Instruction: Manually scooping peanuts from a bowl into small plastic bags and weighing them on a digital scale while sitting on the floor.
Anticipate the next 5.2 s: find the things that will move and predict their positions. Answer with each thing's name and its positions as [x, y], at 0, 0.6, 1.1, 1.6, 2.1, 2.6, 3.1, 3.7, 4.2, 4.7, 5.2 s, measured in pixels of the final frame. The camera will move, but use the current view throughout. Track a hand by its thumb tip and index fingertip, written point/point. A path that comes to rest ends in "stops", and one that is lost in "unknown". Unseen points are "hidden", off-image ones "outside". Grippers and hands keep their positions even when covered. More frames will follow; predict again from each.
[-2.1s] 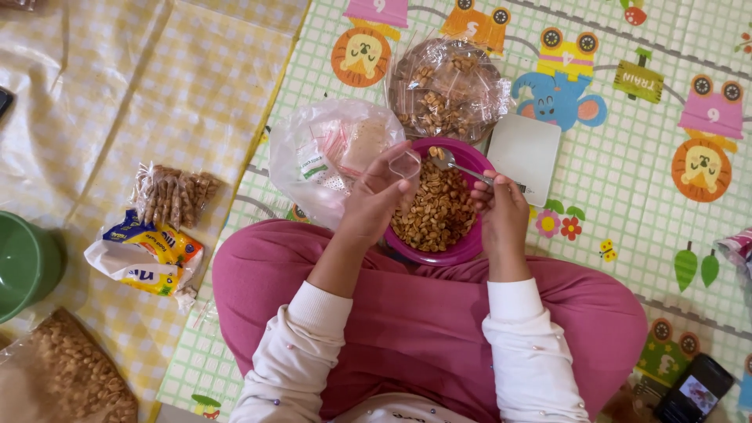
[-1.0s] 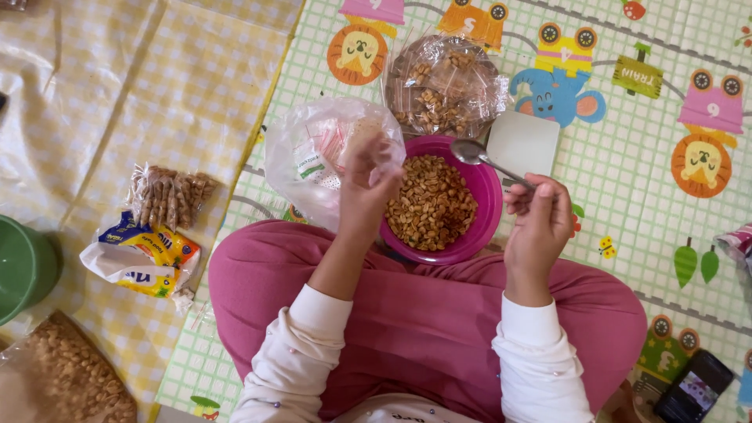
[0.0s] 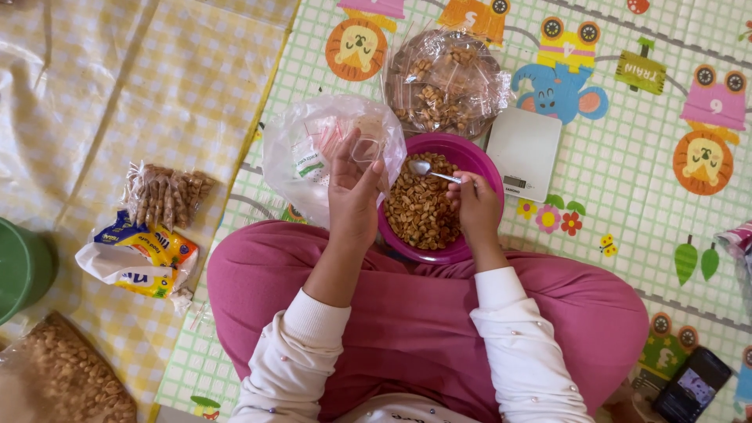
metal spoon: [442, 176] [440, 177] [440, 180] [432, 181] [442, 177] [479, 177] [455, 187] [458, 171] [453, 174] stops
small clear plastic bag: [362, 157] [361, 158] [362, 158] [358, 158] [349, 155] [402, 177] [406, 175] [363, 156] stops
left hand: [383, 163]/[355, 130] [383, 164]/[355, 132] [382, 164]/[356, 131] [379, 161]/[353, 130] [365, 157]/[341, 129] [426, 192]/[410, 149] [428, 187]/[411, 144] [381, 164]/[359, 130] stops
right hand: [467, 179]/[456, 173] [460, 180]/[449, 175] [465, 181]/[454, 176] [457, 182]/[446, 177] [472, 183]/[459, 178] [527, 188]/[509, 181] [489, 199]/[471, 190] [474, 177]/[471, 172] [475, 178]/[465, 173] [470, 178]/[461, 172] [460, 178]/[451, 173]

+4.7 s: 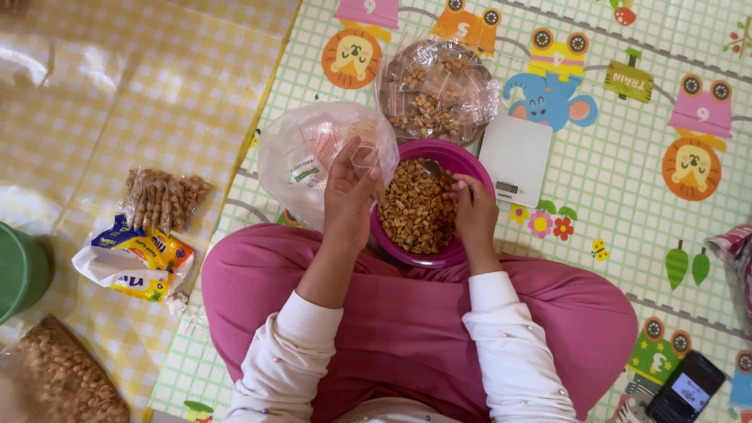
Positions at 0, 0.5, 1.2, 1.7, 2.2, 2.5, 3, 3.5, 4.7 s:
metal spoon: [449, 176] [444, 178] [447, 180] [448, 183] [445, 183] [443, 183] [442, 185] [445, 189] [466, 195]
small clear plastic bag: [360, 163] [362, 164] [361, 165] [361, 164] [363, 166] [364, 168] [364, 167] [360, 167] [404, 186]
left hand: [377, 169]/[356, 140] [381, 171]/[359, 140] [382, 171]/[359, 140] [381, 171]/[358, 140] [383, 174]/[360, 142] [386, 177]/[363, 144] [385, 177]/[361, 144] [383, 176]/[359, 144] [424, 202]/[410, 160]
right hand: [465, 182]/[456, 177] [456, 183]/[447, 178] [466, 184]/[456, 180] [472, 186]/[462, 182] [466, 183]/[454, 183] [465, 185]/[454, 183] [467, 186]/[456, 184] [472, 188]/[462, 185] [503, 200]/[489, 195]

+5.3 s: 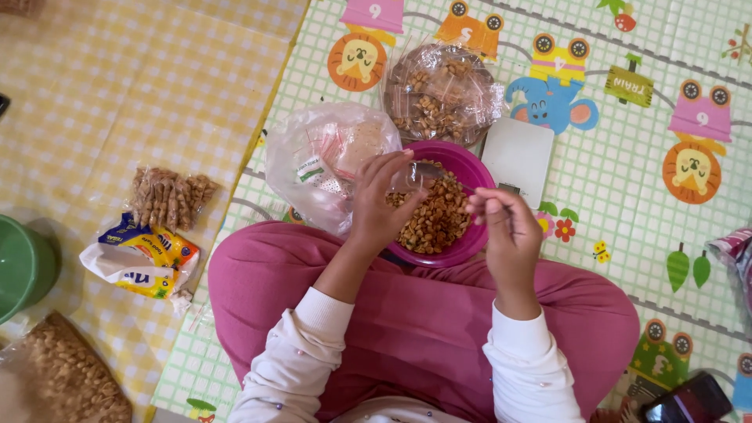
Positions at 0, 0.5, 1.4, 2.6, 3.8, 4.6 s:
small clear plastic bag: [405, 181] [357, 158] [361, 161] stops
left hand: [425, 191]/[410, 154] [377, 161]/[349, 135] [384, 166]/[355, 139] stops
right hand: [493, 198]/[479, 190] [481, 184]/[474, 178] [464, 179]/[456, 173] [463, 179]/[454, 175] [475, 180]/[464, 178] [473, 182]/[464, 179]

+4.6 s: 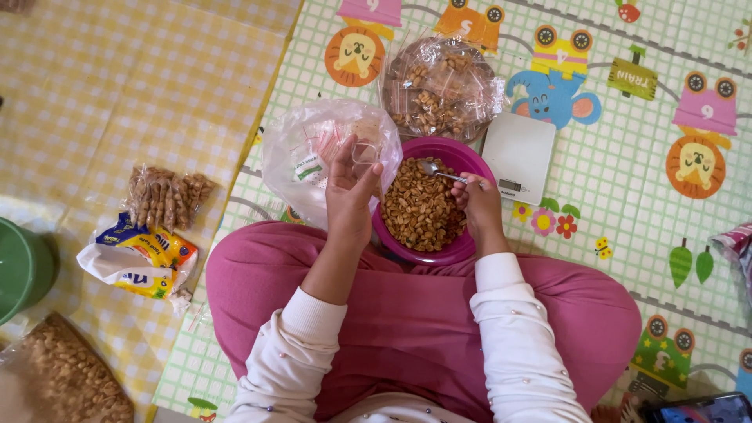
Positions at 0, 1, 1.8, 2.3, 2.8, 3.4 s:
metal spoon: [451, 176] [476, 179] [496, 163] [470, 175] stops
small clear plastic bag: [360, 160] [406, 178] [391, 170] [363, 158] stops
left hand: [383, 167]/[353, 137] [429, 192]/[413, 148] [414, 177]/[389, 138] [382, 164]/[358, 133] stops
right hand: [474, 177]/[464, 174] [516, 183]/[503, 178] [530, 175]/[518, 167] [482, 176]/[475, 171] [474, 175]/[467, 171] [488, 175]/[475, 174]

